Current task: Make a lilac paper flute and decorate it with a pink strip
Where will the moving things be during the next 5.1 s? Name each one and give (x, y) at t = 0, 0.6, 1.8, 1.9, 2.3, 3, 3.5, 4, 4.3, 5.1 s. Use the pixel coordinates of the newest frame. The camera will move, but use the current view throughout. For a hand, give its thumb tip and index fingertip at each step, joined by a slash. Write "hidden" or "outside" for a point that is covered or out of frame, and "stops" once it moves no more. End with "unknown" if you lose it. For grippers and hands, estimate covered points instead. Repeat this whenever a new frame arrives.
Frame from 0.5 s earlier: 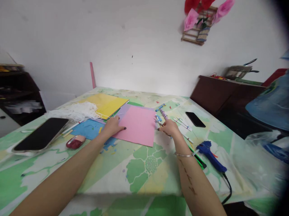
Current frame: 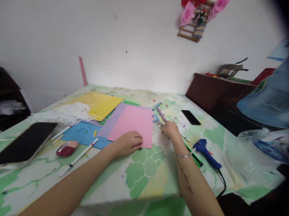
left hand: (142, 148)/(143, 146) (141, 143)/(141, 144) (124, 137)/(118, 141) (123, 137)/(117, 141) (120, 138)/(115, 142) (119, 139)/(111, 143) (120, 139)/(110, 143) (119, 139)/(111, 143) (118, 138)/(110, 143) (120, 133)/(117, 136)
right hand: (165, 130)/(164, 128) (140, 150)/(141, 145) (151, 137)/(151, 137) (151, 137)/(152, 137) (153, 138)/(153, 135) (154, 137)/(155, 134) (154, 136)/(155, 134) (154, 137)/(155, 135) (154, 136)/(155, 136) (154, 133)/(156, 135)

